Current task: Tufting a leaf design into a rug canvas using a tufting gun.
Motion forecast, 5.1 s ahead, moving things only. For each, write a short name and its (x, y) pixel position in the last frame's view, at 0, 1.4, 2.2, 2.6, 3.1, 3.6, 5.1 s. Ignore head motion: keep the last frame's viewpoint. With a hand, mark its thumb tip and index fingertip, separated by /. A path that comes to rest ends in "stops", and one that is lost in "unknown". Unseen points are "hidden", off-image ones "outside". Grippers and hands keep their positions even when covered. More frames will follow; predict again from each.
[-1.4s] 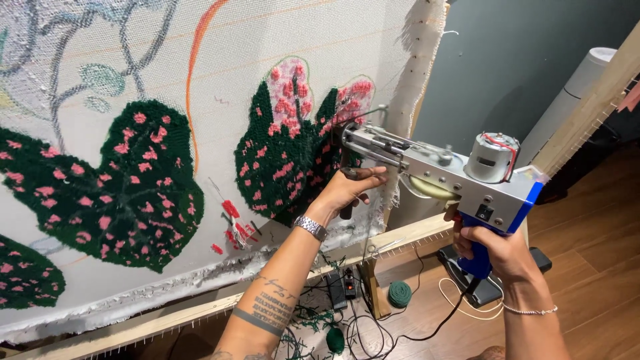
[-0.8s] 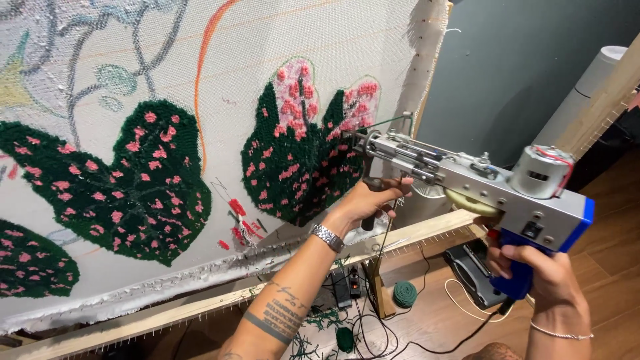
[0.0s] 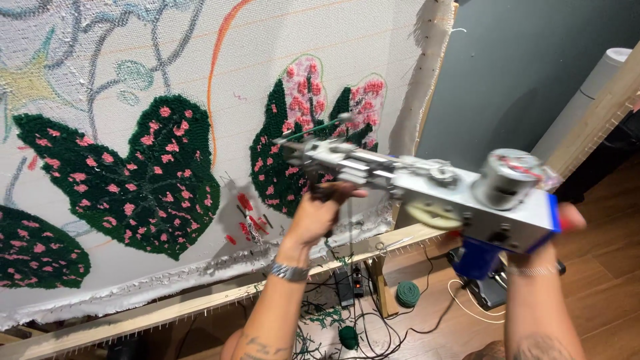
silver and blue tufting gun: (450, 197) (292, 87) (281, 129) (300, 139) (332, 135) (385, 144) (404, 148)
green yarn strand: (351, 230) (333, 196) (423, 41) (415, 137) (303, 248) stops
left hand: (346, 191)/(356, 186) (216, 139)/(234, 134) (215, 168)/(226, 164) (229, 171)/(244, 168) (261, 167)/(271, 160) (305, 166)/(315, 164) (316, 181)/(324, 173)
right hand: (464, 202)/(453, 183) (383, 231)/(391, 230) outside (453, 75)/(433, 76) (384, 189)/(364, 170) (410, 184)/(398, 179) (437, 192)/(424, 184)

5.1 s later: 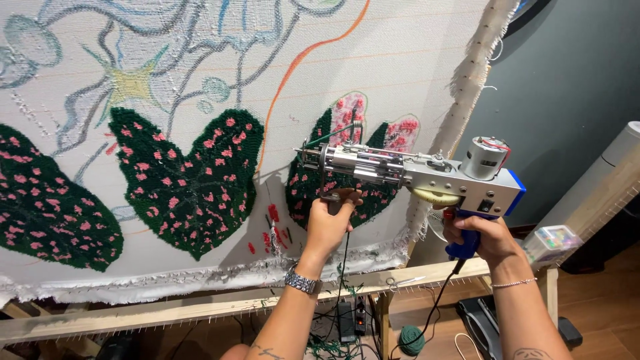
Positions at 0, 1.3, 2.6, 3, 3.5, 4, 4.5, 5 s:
silver and blue tufting gun: (435, 180) (485, 199) (488, 208) (476, 205) (458, 206) (461, 202) (492, 216) (514, 216)
left hand: (352, 198)/(360, 193) (403, 204)/(398, 210) (406, 213)/(395, 217) (398, 206)/(395, 210) (385, 197)/(382, 200) (386, 191)/(383, 188) (412, 211)/(420, 200) (419, 202)/(426, 205)
right hand: (462, 224)/(450, 216) (510, 250)/(498, 233) (505, 260)/(500, 250) (491, 253)/(485, 240) (467, 252)/(464, 239) (470, 251)/(466, 240) (508, 268)/(502, 252) (531, 272)/(527, 255)

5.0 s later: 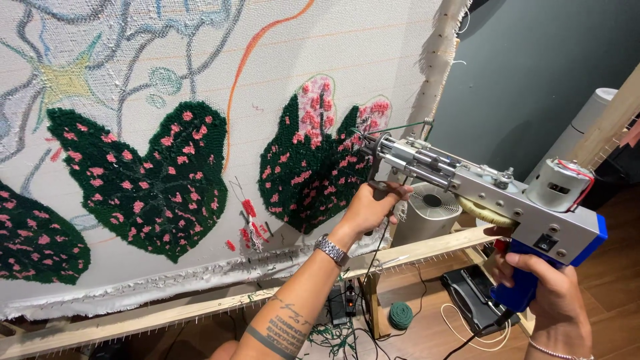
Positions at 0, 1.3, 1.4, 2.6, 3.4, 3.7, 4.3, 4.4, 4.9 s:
silver and blue tufting gun: (495, 200) (505, 207) (508, 208) (461, 174) (476, 184) stops
green yarn strand: (383, 240) (397, 229) (400, 231) (379, 247) stops
left hand: (398, 192)/(406, 194) (341, 158)/(358, 162) (329, 145)/(344, 144) (374, 190)/(380, 175) (383, 201)/(388, 204) (388, 197)/(398, 189) stops
right hand: (514, 256)/(509, 239) (529, 265)/(522, 250) (534, 269)/(524, 247) (491, 227)/(467, 214) (505, 236)/(479, 211) (504, 239)/(484, 224) (502, 239)/(486, 221) stops

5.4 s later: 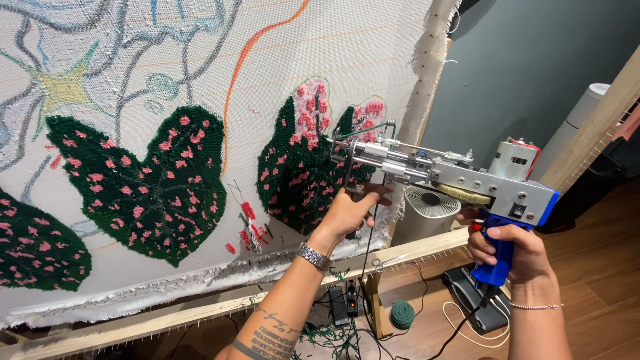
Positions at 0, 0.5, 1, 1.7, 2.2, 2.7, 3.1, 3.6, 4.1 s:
silver and blue tufting gun: (465, 182) (479, 190) (486, 190) (458, 187) (454, 188) (437, 191) (430, 192) (435, 186) (466, 193)
left hand: (377, 193)/(390, 190) (389, 199)/(398, 198) (396, 205)/(400, 209) (385, 203)/(378, 205) (384, 203)/(377, 205) (374, 191)/(376, 189) (368, 183)/(371, 185) (369, 178)/(371, 172) (391, 195)/(397, 185)
right hand: (496, 231)/(462, 218) (508, 241)/(477, 224) (514, 246)/(485, 228) (484, 238)/(474, 233) (479, 239)/(465, 229) (452, 240)/(438, 224) (445, 237)/(434, 226) (447, 233)/(437, 222) (490, 249)/(483, 233)

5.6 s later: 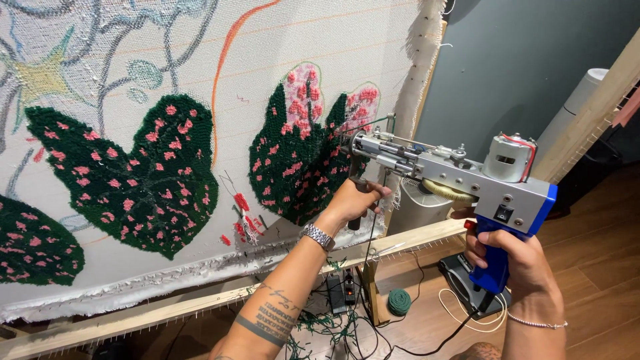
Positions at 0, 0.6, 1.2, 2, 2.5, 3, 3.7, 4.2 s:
silver and blue tufting gun: (458, 179) (450, 177) (435, 176) (464, 181) (470, 180) (461, 178) (445, 176) (432, 175)
left hand: (381, 192)/(388, 193) (382, 191)/(383, 192) (379, 182)/(380, 178) (391, 182)/(392, 169) (393, 185)/(394, 189) (384, 195)/(386, 197) (382, 192)/(381, 191) (377, 184)/(376, 188)
right hand: (487, 237)/(473, 223) (477, 231)/(466, 214) (454, 229)/(439, 214) (486, 240)/(473, 221) (499, 240)/(487, 218) (492, 239)/(478, 218) (472, 230)/(460, 211) (447, 230)/(433, 211)

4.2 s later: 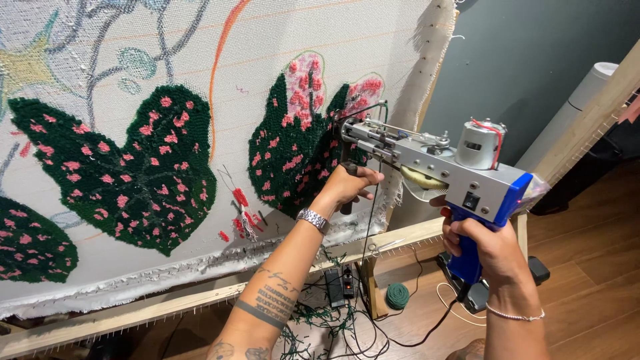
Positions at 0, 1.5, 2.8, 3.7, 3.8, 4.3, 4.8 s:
silver and blue tufting gun: (438, 169) (481, 176) (454, 169) (436, 169) stops
left hand: (380, 177)/(379, 182) (395, 173)/(405, 172) (386, 188)/(389, 189) (379, 179)/(381, 165) (379, 179)/(382, 165) (379, 178)/(382, 165) (383, 174)/(378, 162)
right hand: (455, 226)/(440, 207) (507, 241)/(491, 220) (480, 227)/(465, 208) (458, 223)/(446, 208) stops

